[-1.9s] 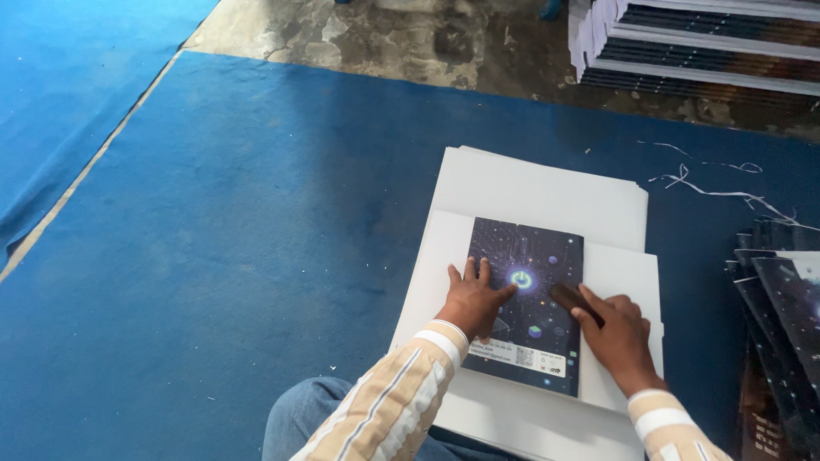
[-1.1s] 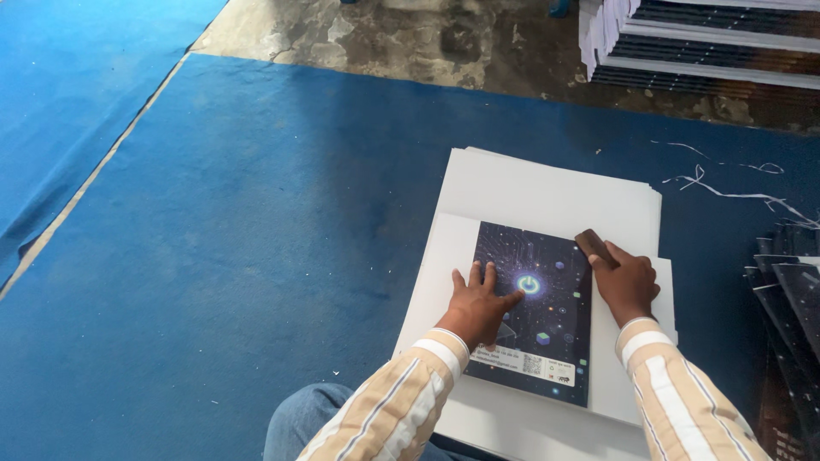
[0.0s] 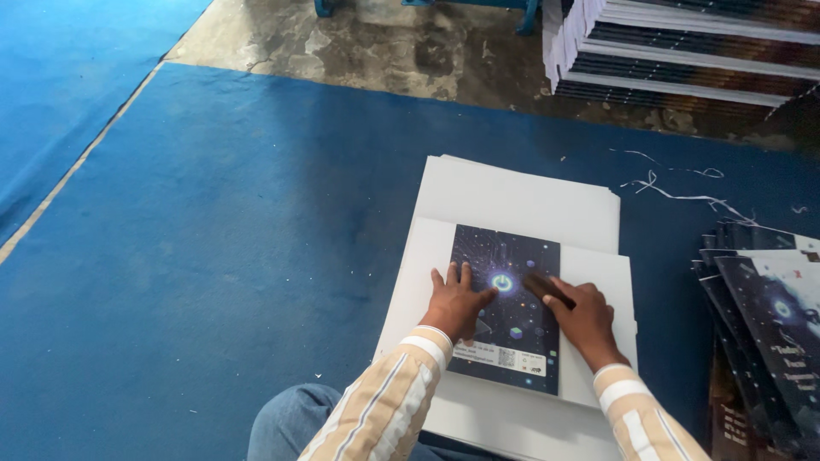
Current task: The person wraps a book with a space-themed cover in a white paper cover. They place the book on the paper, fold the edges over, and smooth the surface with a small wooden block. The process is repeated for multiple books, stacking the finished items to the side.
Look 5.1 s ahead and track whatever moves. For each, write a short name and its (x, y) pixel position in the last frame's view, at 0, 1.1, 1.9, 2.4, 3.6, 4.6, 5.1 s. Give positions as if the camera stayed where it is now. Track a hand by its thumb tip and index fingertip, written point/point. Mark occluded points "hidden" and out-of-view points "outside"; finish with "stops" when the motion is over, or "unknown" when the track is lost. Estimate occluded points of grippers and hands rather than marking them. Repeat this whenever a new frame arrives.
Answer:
space-themed printed paper cover: (505, 307) (505, 307) (505, 307) (515, 314) (816, 306) (793, 337) (793, 337)
small dark wooden block: (548, 292) (543, 382) (529, 417) stops
space-themed printed paper cover: (589, 270) (589, 270) (589, 270) (589, 270) (589, 270) (542, 327) (552, 332)
left hand: (467, 345)/(496, 289) (467, 343)/(495, 287) (466, 350)/(488, 284) (477, 362)/(489, 274) (503, 347)/(479, 276) (493, 353)/(479, 282) (481, 310)/(464, 271)
right hand: (543, 297)/(551, 278) (541, 390)/(539, 362) (540, 368)/(555, 353) (546, 348)/(556, 338) (781, 357)/(808, 324) (601, 358)/(627, 362) (621, 352)/(625, 349)

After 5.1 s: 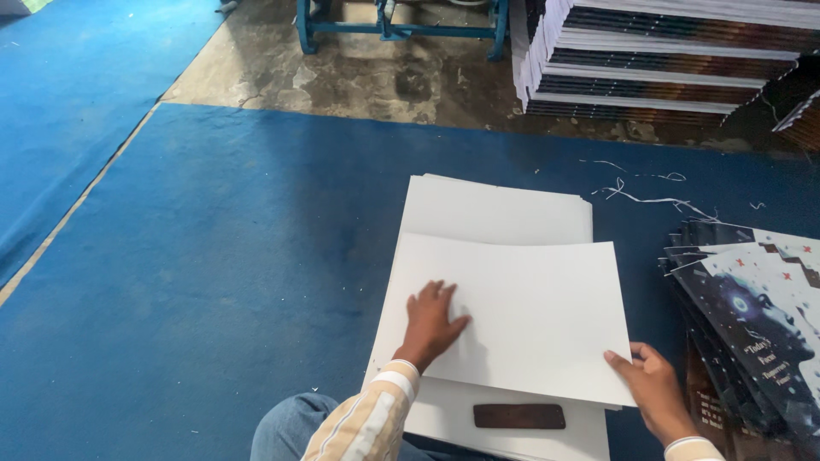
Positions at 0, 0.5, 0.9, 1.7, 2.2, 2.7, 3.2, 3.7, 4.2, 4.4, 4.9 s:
space-themed printed paper cover: (510, 318) (522, 315) (522, 321) (516, 318) (513, 317) (513, 311) (503, 311) (495, 313) (491, 311) stops
left hand: (469, 318)/(452, 282) (415, 296)/(399, 292) (423, 309)/(415, 295) (427, 308)/(425, 305) (426, 307)/(425, 296) (427, 310)/(429, 298) (427, 309)/(430, 297) (430, 307)/(432, 298) (440, 309)/(433, 300) (438, 309)/(433, 300) (432, 309)/(435, 301)
right hand: (606, 350)/(611, 348) (626, 350)/(626, 350) (625, 353)/(639, 352) (609, 331)/(619, 309) (574, 329)/(556, 305) (528, 324)/(558, 278) (525, 316)/(532, 278) (502, 321)/(523, 281) (491, 317)/(513, 279) stops

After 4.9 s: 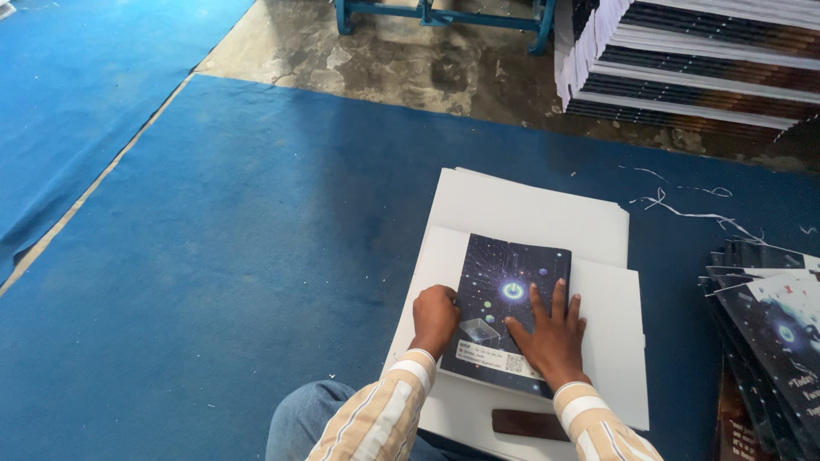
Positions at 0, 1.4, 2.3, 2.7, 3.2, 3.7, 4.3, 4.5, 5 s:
small dark wooden block: (538, 425) (538, 425) (538, 425) (538, 425) (538, 425) (538, 425) (528, 430) (537, 380) (543, 383)
left hand: (452, 306)/(455, 298) (473, 303)/(477, 286) (477, 348)/(479, 286) stops
right hand: (506, 322)/(532, 287) (509, 326)/(534, 292) (515, 311)/(551, 287) (519, 310)/(549, 285) (556, 361)/(550, 286) (546, 392)/(548, 373) (524, 434)/(523, 422) (554, 396)/(536, 367) (542, 395)/(539, 365)

